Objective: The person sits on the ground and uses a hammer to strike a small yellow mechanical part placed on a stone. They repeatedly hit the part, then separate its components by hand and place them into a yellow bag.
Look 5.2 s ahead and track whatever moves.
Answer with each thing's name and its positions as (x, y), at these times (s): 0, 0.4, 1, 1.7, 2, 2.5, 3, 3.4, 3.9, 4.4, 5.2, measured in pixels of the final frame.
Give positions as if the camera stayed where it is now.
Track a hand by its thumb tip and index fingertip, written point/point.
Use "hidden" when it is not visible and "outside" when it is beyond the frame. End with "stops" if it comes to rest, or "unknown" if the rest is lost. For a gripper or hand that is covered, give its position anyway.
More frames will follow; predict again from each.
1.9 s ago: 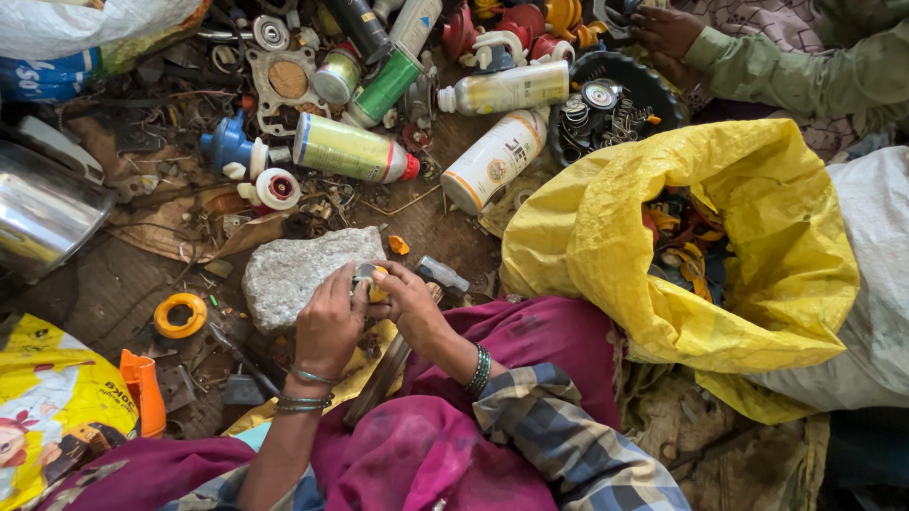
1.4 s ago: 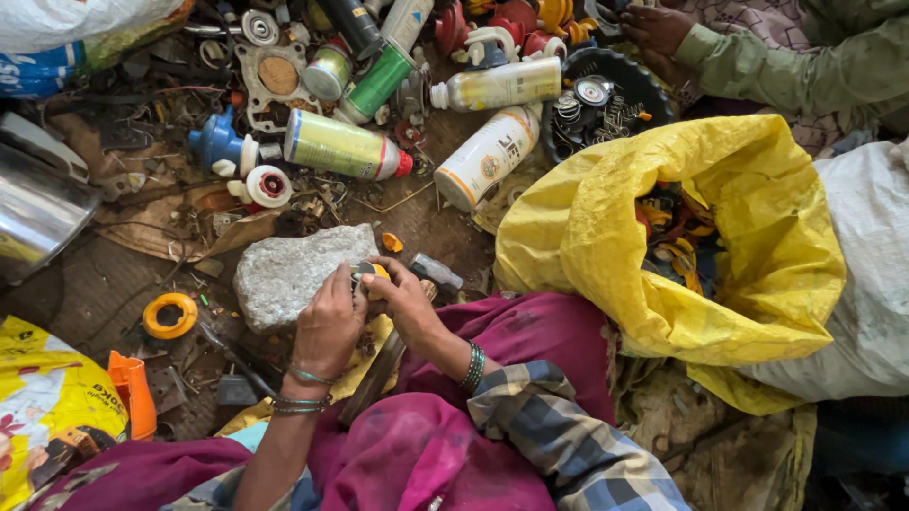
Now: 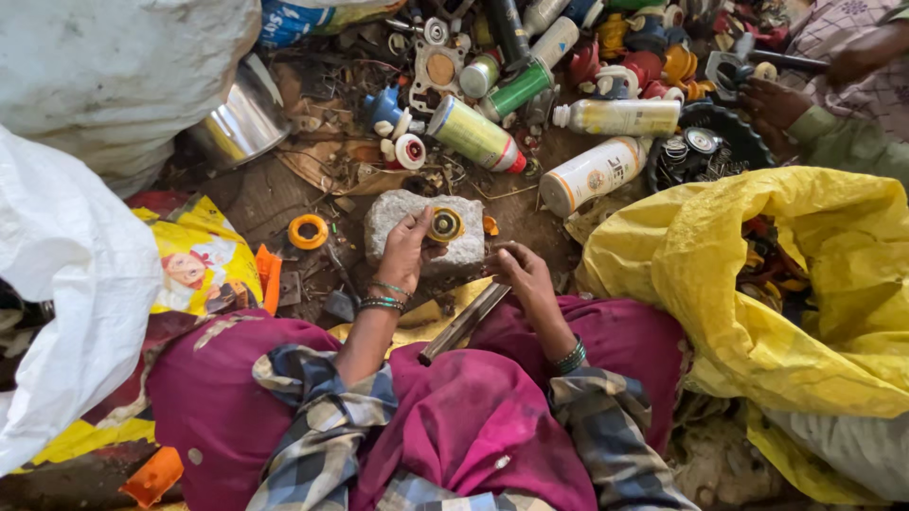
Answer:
small yellow and metal mechanical part: (445, 226) (465, 241) (477, 242) (427, 211) (429, 218) (430, 228) (432, 229) (435, 229) (434, 227) (431, 228) (433, 217)
hammer with wooden handle: (476, 311) (476, 311) (476, 311) (476, 311) (484, 296) (488, 308) (483, 306) (510, 306) (516, 273) (477, 281) (484, 282)
left hand: (426, 212)/(437, 217) (448, 222)/(456, 225) (474, 246)/(467, 222) (402, 186)/(433, 204) (452, 217)/(423, 210) (431, 249)/(424, 202) (434, 239)/(424, 210) (419, 241)/(432, 207) (430, 245)/(427, 206) (427, 245)/(424, 214) (435, 229)/(423, 195)
right hand: (502, 251)/(492, 248) (480, 265)/(493, 230) (492, 250)/(489, 235) (434, 311)/(426, 289) (445, 290)/(440, 273) (531, 274)/(535, 265) (495, 285)/(487, 290) (522, 263)/(514, 270) (500, 277)/(517, 246) (464, 285)/(474, 246) (471, 288)/(480, 256)

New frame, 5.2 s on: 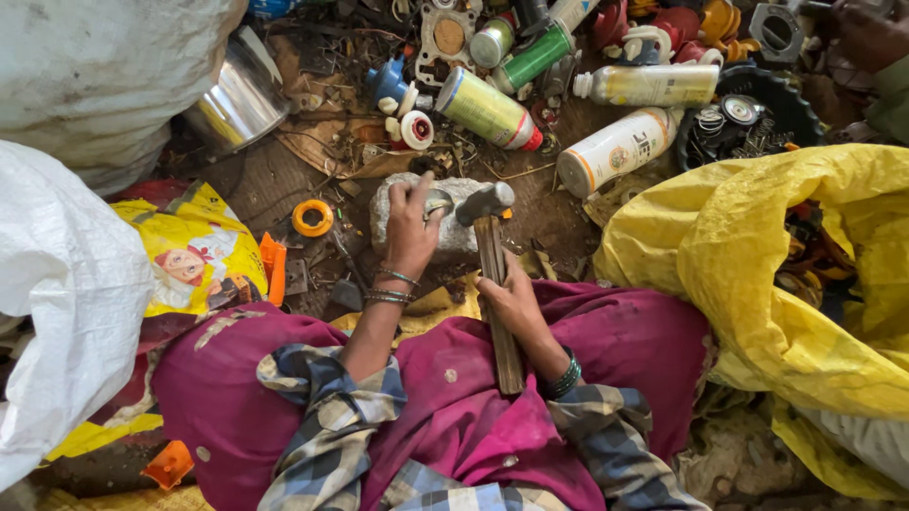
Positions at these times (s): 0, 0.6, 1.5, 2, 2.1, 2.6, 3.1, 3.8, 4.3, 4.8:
small yellow and metal mechanical part: (438, 206) (439, 227) (427, 188) (439, 198) (424, 185) (433, 213) stops
hammer with wooden handle: (494, 270) (497, 273) (497, 277) (499, 276) (495, 273) (494, 273) (504, 263) (485, 271) (557, 249) (613, 257)
left hand: (440, 218)/(427, 182) (435, 241)/(433, 209) (448, 210)/(422, 172) (452, 218)/(429, 177) (445, 211)/(412, 168) (442, 235)/(428, 193) (440, 234)/(432, 197) stops
right hand: (477, 280)/(488, 246) (480, 280)/(489, 249) (480, 281)/(488, 255) (481, 281)/(490, 251) (481, 281)/(491, 252) (477, 280)/(488, 249) (482, 280)/(519, 229) (475, 282)/(495, 228) (513, 279)/(536, 245) (547, 293)/(584, 262)

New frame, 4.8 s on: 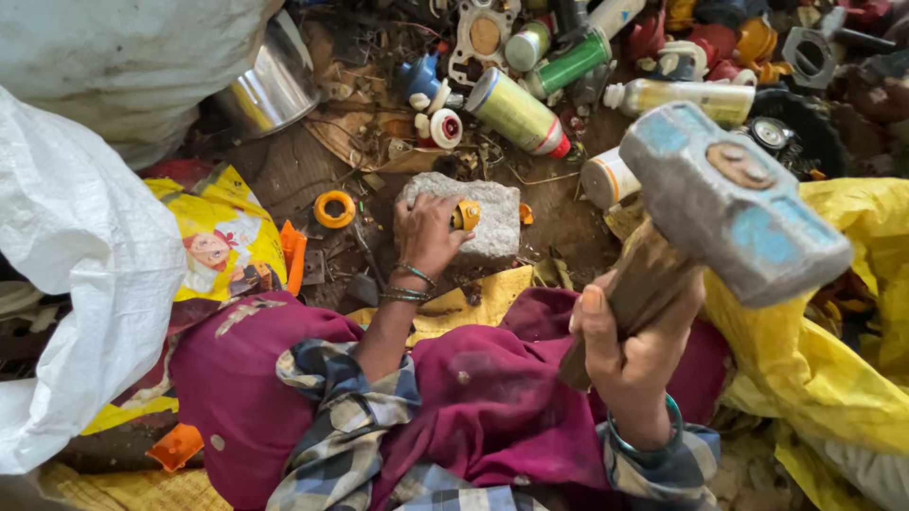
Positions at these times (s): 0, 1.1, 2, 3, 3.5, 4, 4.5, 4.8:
small yellow and metal mechanical part: (464, 214) (436, 49) (436, 49) (436, 49) (436, 49) (436, 49) (436, 49) (422, 38)
hammer with wooden handle: (658, 270) (560, 254) (541, 290) (544, 298) stops
left hand: (471, 235)/(462, 197) (422, 208)/(436, 205) (451, 209)/(450, 202) (461, 210)/(464, 203) (389, 158)/(382, 151) (284, 145)/(263, 133) (347, 141)/(330, 127) (356, 135)/(341, 121)
right hand: (585, 300)/(624, 272) (546, 278)/(581, 220) (570, 258)/(577, 248) (501, 217)/(491, 213) (628, 234)/(627, 233) (755, 218)/(781, 202) (439, 55)/(421, 22) (424, 50)/(419, 18)

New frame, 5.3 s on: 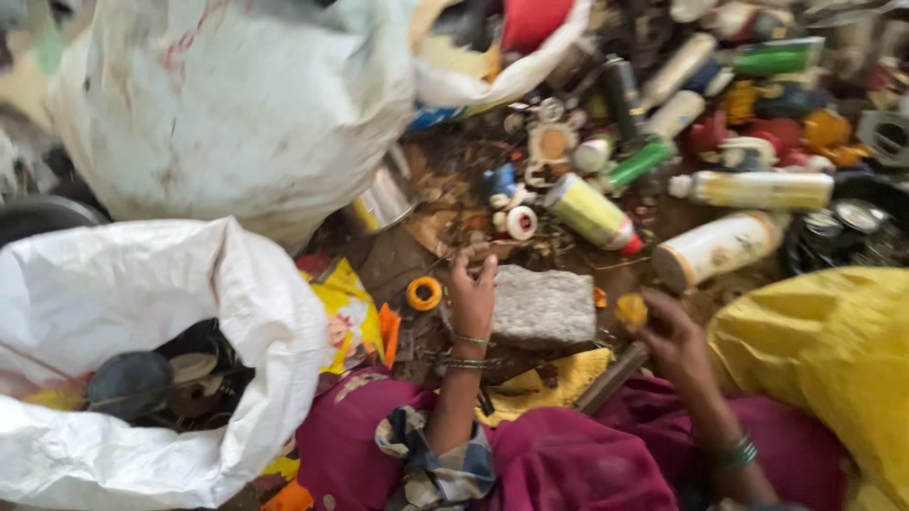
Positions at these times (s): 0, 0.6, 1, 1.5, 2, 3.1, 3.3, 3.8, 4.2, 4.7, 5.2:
small yellow and metal mechanical part: (632, 311) (673, 340) (633, 318) (584, 323) (561, 326) (561, 321) (557, 319) (561, 316) (560, 320) (557, 324) (552, 330)
left hand: (495, 257)/(490, 247) (786, 50)/outside (623, 161)/(662, 91) (582, 376)/(587, 309) (569, 350)/(574, 311) (566, 334)/(565, 306) (561, 327)/(561, 305) (564, 325)/(563, 303) (568, 327)/(571, 304) (576, 335)/(576, 309) (573, 333)/(575, 315)
right hand: (633, 325)/(642, 295) (682, 357)/(686, 337) (644, 337)/(649, 319) (595, 332)/(584, 322) (581, 337)/(569, 328) (590, 334)/(584, 320) (589, 333)/(582, 321) (586, 332)/(582, 318) (580, 335)/(580, 321) (581, 335)/(577, 326) (577, 340)/(576, 335)

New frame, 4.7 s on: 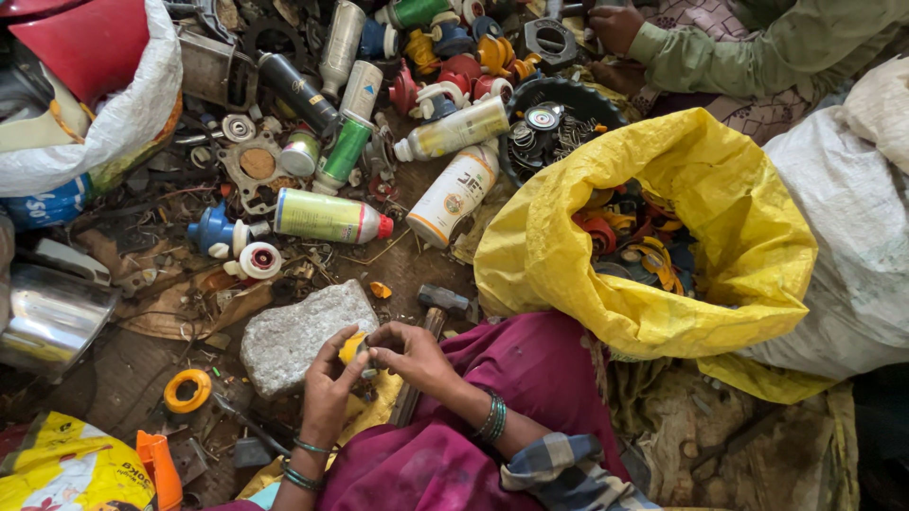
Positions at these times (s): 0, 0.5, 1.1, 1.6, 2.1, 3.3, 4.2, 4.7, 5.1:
small yellow and metal mechanical part: (355, 351) (355, 358) (348, 361) (331, 354) (314, 340) (366, 315) (352, 329) (354, 343) (375, 324)
left hand: (365, 356)/(357, 329) (366, 353)/(365, 332) (364, 342)/(356, 341) (344, 337)/(341, 337) (321, 336)/(313, 312) (355, 342)/(340, 318) (329, 327)/(325, 332) (343, 329)/(330, 344) (293, 322)/(319, 322)
right hand: (372, 351)/(370, 342) (372, 358)/(372, 352) (361, 369)/(355, 350) (382, 345)/(387, 327) (439, 281)/(443, 273) (397, 308)/(380, 299) (385, 316)/(374, 347) (356, 365)/(341, 314) (364, 338)/(368, 297)

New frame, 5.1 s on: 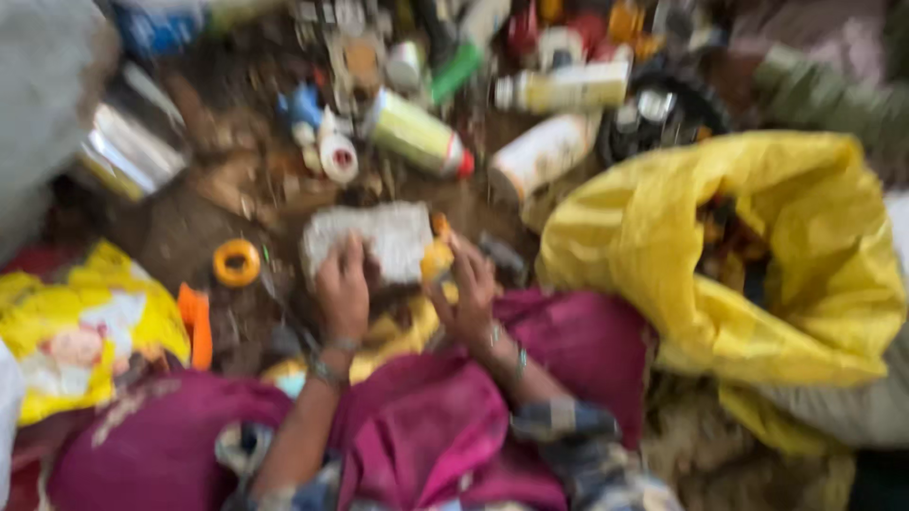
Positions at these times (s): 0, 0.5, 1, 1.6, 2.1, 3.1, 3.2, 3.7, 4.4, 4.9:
small yellow and metal mechanical part: (438, 263) (411, 259) (408, 261) (407, 265) (414, 259) (427, 268) (410, 277) (411, 264) (430, 253) (409, 258)
left hand: (355, 235)/(377, 243) (341, 236)/(365, 238) (337, 235)/(359, 236) (342, 240)/(362, 242) (392, 254)/(398, 243) (377, 259)/(379, 254) (369, 255)/(372, 251) (371, 251)/(372, 245) (428, 275)/(414, 235) (426, 276)/(411, 232)
right hand: (421, 273)/(441, 233) (413, 275)/(409, 236) (409, 282)/(418, 244) (411, 278)/(407, 238) (402, 279)/(426, 233) (414, 286)/(427, 244) (413, 288)/(417, 244) (417, 283)/(417, 245) (419, 275)/(435, 229) (415, 285)/(422, 240)

